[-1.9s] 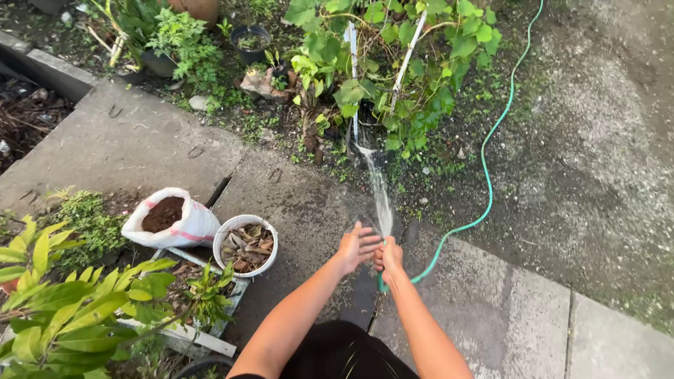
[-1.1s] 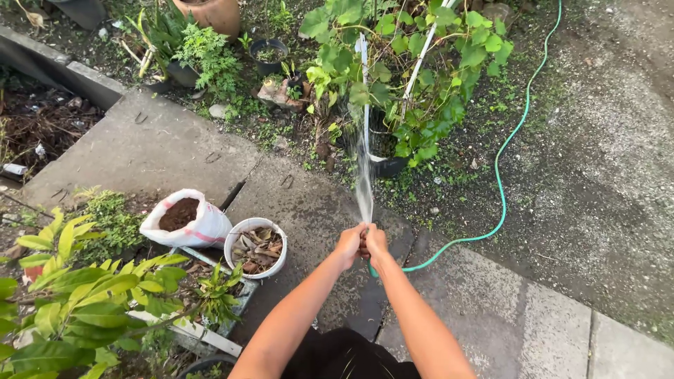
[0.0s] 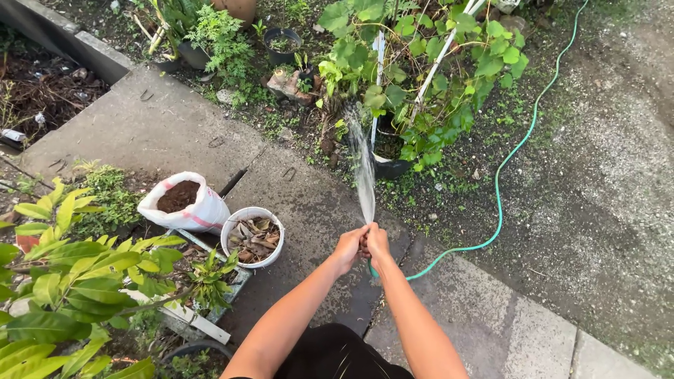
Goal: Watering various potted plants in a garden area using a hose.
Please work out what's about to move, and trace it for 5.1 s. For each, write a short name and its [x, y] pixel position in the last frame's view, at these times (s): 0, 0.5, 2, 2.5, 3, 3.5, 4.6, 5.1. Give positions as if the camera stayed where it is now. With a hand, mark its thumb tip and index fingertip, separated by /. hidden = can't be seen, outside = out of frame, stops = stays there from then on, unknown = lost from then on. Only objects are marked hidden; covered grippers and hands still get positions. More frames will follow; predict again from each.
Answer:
green garden hose: [375, 274] [376, 270] [372, 268] [348, 247] [338, 227] [346, 208] [345, 138] [341, 142]
left hand: [365, 226]/[368, 237] [365, 221]/[367, 235] [363, 225]/[370, 225] [336, 205]/[342, 205] [325, 188]/[332, 187] [334, 173]/[340, 173] [327, 97]/[333, 100] [326, 106]/[332, 109]
right hand: [372, 223]/[369, 237] [371, 217]/[365, 230] [370, 221]/[368, 233] [346, 200]/[335, 211] [336, 182]/[330, 194] [343, 169]/[337, 180] [333, 99]/[330, 108] [332, 107]/[331, 115]

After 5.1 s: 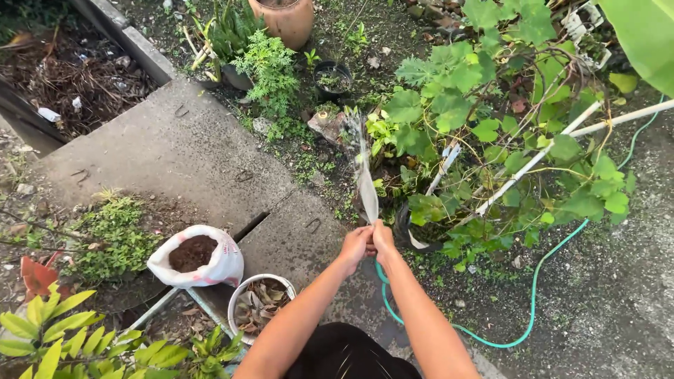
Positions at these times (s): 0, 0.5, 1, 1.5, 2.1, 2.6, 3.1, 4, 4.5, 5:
left hand: [371, 228]/[377, 229] [376, 234]/[382, 236] [380, 238]/[385, 242] [381, 240]/[386, 243] [382, 239]/[388, 242] [387, 236]/[393, 237] [375, 241]/[380, 242] [355, 221]/[360, 221] stops
right hand: [377, 221]/[373, 233] [384, 227]/[378, 239] [386, 230]/[382, 241] [389, 230]/[383, 239] [392, 229]/[385, 239] [396, 228]/[389, 237] [383, 233]/[376, 245] [363, 216]/[361, 231] [360, 211]/[359, 223] [364, 207]/[361, 220]

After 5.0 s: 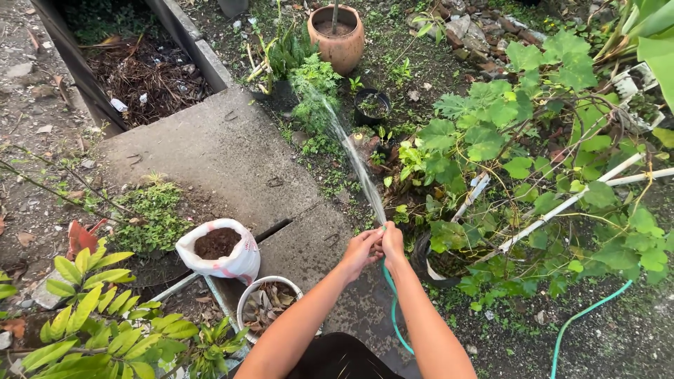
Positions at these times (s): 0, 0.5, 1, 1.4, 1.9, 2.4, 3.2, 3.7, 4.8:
left hand: [380, 230]/[385, 233] [382, 227]/[387, 229] [378, 226]/[383, 229] [373, 228]/[377, 229] [365, 230]/[371, 231] [364, 229]/[370, 231] [369, 232]/[374, 231] [372, 234]/[376, 233] [382, 242]/[382, 247]
right hand: [388, 223]/[382, 234] [389, 219]/[383, 229] [386, 218]/[380, 229] [379, 219]/[374, 229] [374, 220]/[369, 233] [371, 221]/[367, 231] [380, 222]/[371, 231] [384, 224]/[376, 234] [389, 234]/[386, 246]

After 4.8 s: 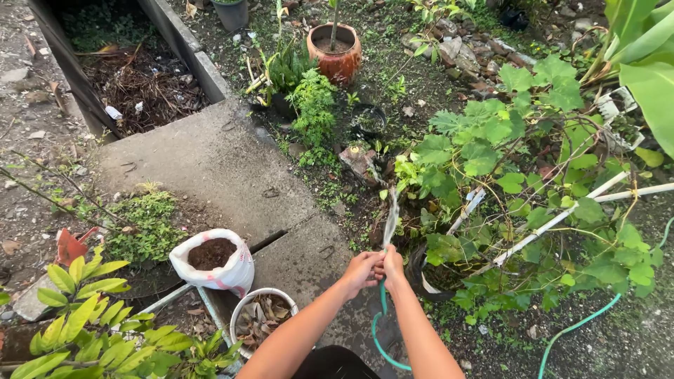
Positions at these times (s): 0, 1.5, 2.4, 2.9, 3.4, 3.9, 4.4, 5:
green garden hose: [383, 298] [381, 292] [383, 285] [381, 284] [386, 292] [404, 314] outside outside
left hand: [383, 253]/[382, 257] [374, 245]/[382, 252] [376, 243]/[381, 247] [372, 242]/[378, 246] [380, 248]/[386, 252] [399, 272]/[403, 273] [396, 347]/[398, 346] outside
right hand: [388, 245]/[385, 257] [393, 244]/[387, 256] [390, 239]/[386, 249] [388, 238]/[383, 248] [398, 243]/[392, 255] [416, 262]/[411, 276] [398, 331]/[399, 351] outside

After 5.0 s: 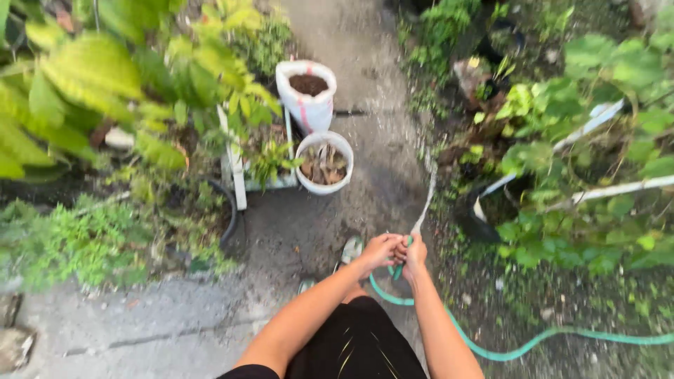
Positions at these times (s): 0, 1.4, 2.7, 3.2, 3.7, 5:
green garden hose: [395, 274] [333, 310] [353, 316] [352, 319] [344, 324] [369, 298]
left hand: [398, 238]/[403, 238] [316, 257]/[325, 272] [346, 272]/[353, 287] [336, 277]/[346, 281] [314, 284]/[328, 289] [325, 261]/[341, 270]
right hand: [415, 231]/[407, 245] [325, 254]/[317, 270] [357, 259]/[350, 277] [343, 263]/[338, 282] [319, 272]/[323, 291] [330, 248]/[334, 269]

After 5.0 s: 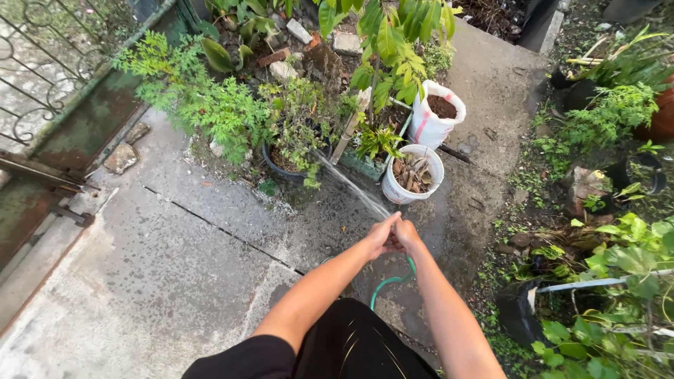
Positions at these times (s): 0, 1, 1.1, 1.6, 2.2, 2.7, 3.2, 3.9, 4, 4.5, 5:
green garden hose: [408, 271] [412, 267] [417, 265] [422, 259] [436, 214] [427, 165] [424, 143] [390, 170] [390, 171] [378, 175] [347, 178]
left hand: [397, 213]/[403, 230] [403, 204]/[407, 217] [404, 201]/[409, 214] [408, 196]/[414, 208] [414, 133]/[423, 144] [396, 77]/[412, 83] [392, 68]/[402, 73] [378, 122]/[383, 130] [379, 125]/[384, 132] [362, 121]/[371, 128] [330, 113]/[340, 117]
right hand: [398, 217]/[390, 235] [406, 204]/[396, 219] [408, 201]/[397, 212] [411, 194]/[405, 207] [422, 128]/[410, 147] [408, 77]/[407, 96] [400, 65]/[399, 74] [386, 121]/[383, 134] [384, 123]/[382, 134] [375, 121]/[368, 132] [341, 117]/[335, 124]

